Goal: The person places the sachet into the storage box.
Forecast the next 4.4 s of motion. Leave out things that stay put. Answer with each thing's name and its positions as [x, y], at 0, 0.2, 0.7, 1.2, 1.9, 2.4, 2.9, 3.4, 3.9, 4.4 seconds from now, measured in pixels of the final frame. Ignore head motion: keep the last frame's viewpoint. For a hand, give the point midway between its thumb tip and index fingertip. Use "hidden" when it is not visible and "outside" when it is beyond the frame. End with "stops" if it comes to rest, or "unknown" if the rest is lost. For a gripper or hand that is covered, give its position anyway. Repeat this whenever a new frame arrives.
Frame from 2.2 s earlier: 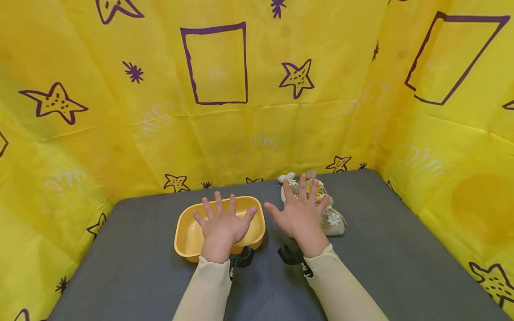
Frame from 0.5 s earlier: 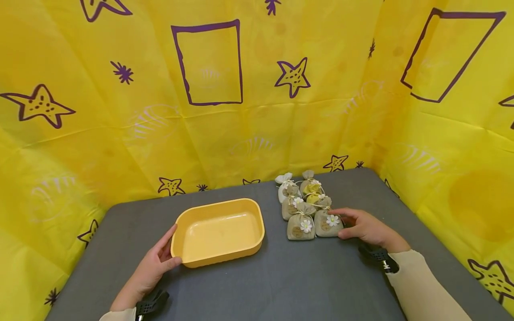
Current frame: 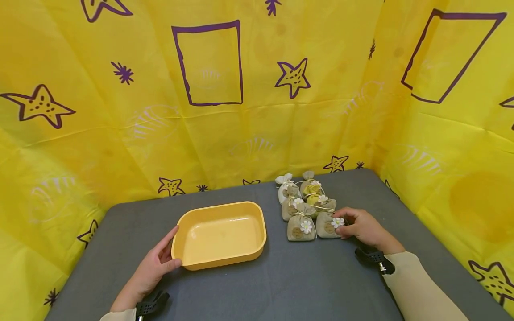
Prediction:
beige sachet with white flower: [329, 225] [336, 219] [335, 200] [261, 198] [236, 220] [209, 224] [200, 226] stops
right hand: [333, 227] [341, 222] [341, 204] [266, 202] [231, 219] [205, 226] [196, 227] [246, 200] [316, 203] [319, 224]

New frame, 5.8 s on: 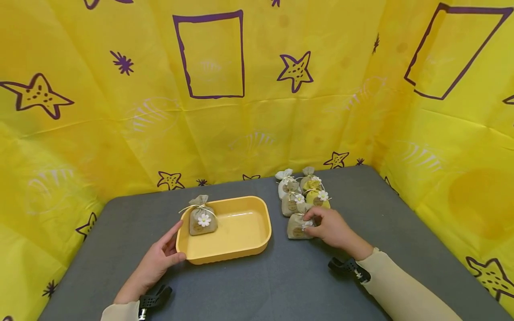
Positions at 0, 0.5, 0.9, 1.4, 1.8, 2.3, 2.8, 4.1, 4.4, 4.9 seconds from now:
beige sachet with white flower: [300, 226] [300, 206] [270, 193] [226, 209] [229, 217] stops
right hand: [302, 228] [305, 209] [273, 195] [226, 211] [226, 220] [220, 221] [227, 212] [340, 205] [329, 199] [317, 203]

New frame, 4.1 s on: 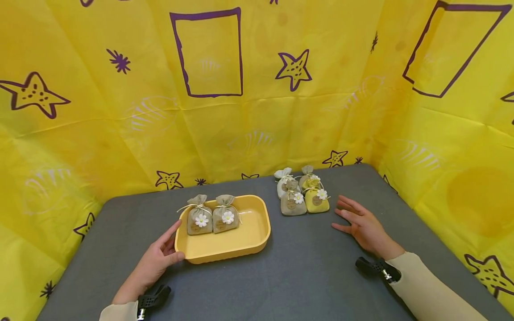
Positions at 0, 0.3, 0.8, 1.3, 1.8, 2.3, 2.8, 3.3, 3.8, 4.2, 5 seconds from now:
yellow sachet with white flower: [316, 201] [316, 201] [316, 201] [322, 204] [336, 199] [320, 192] [282, 197] [248, 205] [248, 213] stops
right hand: [339, 204] [328, 198] [316, 202] [325, 208] [336, 196] [321, 191] [281, 195] [246, 204] [246, 207] [246, 214] [269, 204]

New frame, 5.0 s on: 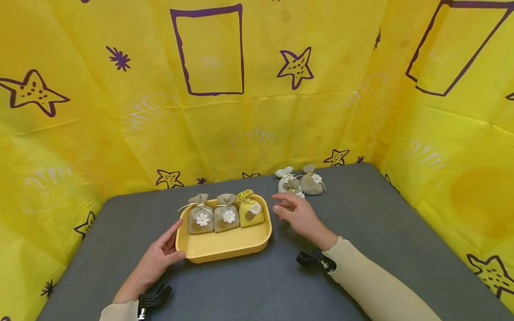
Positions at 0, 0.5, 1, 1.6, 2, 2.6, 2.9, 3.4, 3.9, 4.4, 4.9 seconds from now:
beige sachet with white flower: [295, 192] [295, 192] [295, 192] [295, 192] [294, 203] [296, 210] [300, 211] [304, 202] [297, 201] [292, 203] [276, 204]
right hand: [270, 204] [322, 204] [321, 204] [303, 199] [294, 203] [296, 210] [296, 210] [302, 200] [297, 200] [291, 202] [273, 204]

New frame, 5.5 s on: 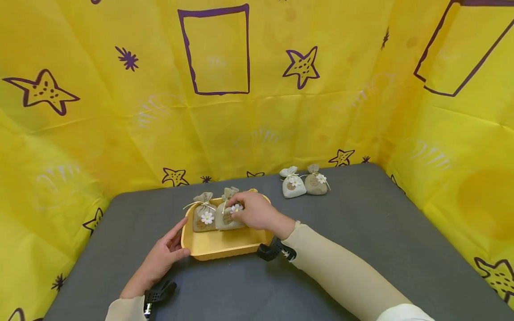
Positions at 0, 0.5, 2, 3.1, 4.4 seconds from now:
beige sachet with white flower: [230, 215] [205, 235] stops
beige sachet with white flower: [316, 183] [316, 183] [316, 183] [315, 184] [325, 210]
right hand: [224, 214] [199, 233] [320, 205] [324, 176] [325, 210]

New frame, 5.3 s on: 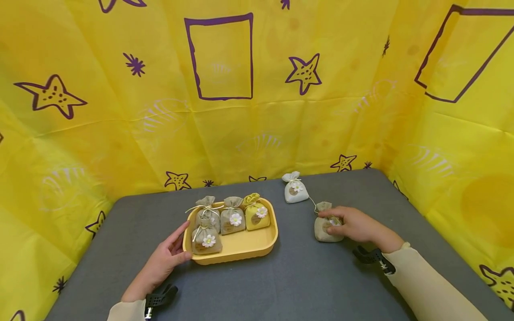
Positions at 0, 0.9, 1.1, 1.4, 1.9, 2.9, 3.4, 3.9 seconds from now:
beige sachet with white flower: [328, 227] [308, 206] [285, 206] [252, 217] [233, 235] stops
right hand: [321, 225] [301, 205] [278, 206] [245, 217] [225, 231] [230, 232] [285, 209] [322, 213]

